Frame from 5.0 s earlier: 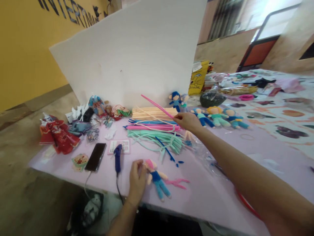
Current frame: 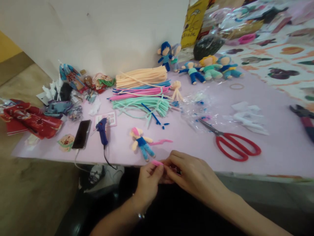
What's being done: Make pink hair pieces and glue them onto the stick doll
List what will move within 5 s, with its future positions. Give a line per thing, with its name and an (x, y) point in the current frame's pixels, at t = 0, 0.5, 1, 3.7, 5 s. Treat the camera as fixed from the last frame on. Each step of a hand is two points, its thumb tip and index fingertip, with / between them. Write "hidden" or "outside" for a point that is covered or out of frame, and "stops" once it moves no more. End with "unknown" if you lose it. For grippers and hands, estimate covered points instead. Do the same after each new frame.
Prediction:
short pink pipe-cleaner piece: (157, 163) (155, 164) (149, 159) (148, 149) (154, 156)
long pink pipe cleaner: (176, 170) (200, 180) (236, 195) (201, 149) (208, 156)
red and black cutting pliers: (305, 118) (305, 118) (305, 118) (222, 176) (179, 177)
left hand: (164, 162)/(169, 166) (162, 161)/(170, 170) (151, 154)/(157, 153) (139, 146)/(141, 138) (154, 149)/(158, 144)
right hand: (167, 162)/(169, 170) (167, 163)/(167, 172) (169, 165)/(163, 164) (212, 185)/(189, 174) (170, 184)/(168, 185)

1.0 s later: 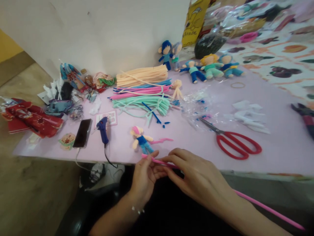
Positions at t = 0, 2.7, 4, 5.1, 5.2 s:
short pink pipe-cleaner piece: (149, 157) (149, 148) (154, 154) (157, 153) (157, 153)
long pink pipe cleaner: (236, 193) (202, 147) (208, 155) (213, 155) (213, 156)
red and black cutting pliers: (306, 115) (222, 172) (180, 175) (185, 172) (186, 172)
left hand: (152, 152)/(157, 152) (139, 144)/(141, 137) (155, 148)/(159, 142) (158, 147)/(163, 142) (158, 146)/(163, 142)
right hand: (169, 163)/(164, 162) (212, 182)/(190, 172) (170, 181)/(169, 183) (174, 178)/(172, 177) (173, 179)/(173, 179)

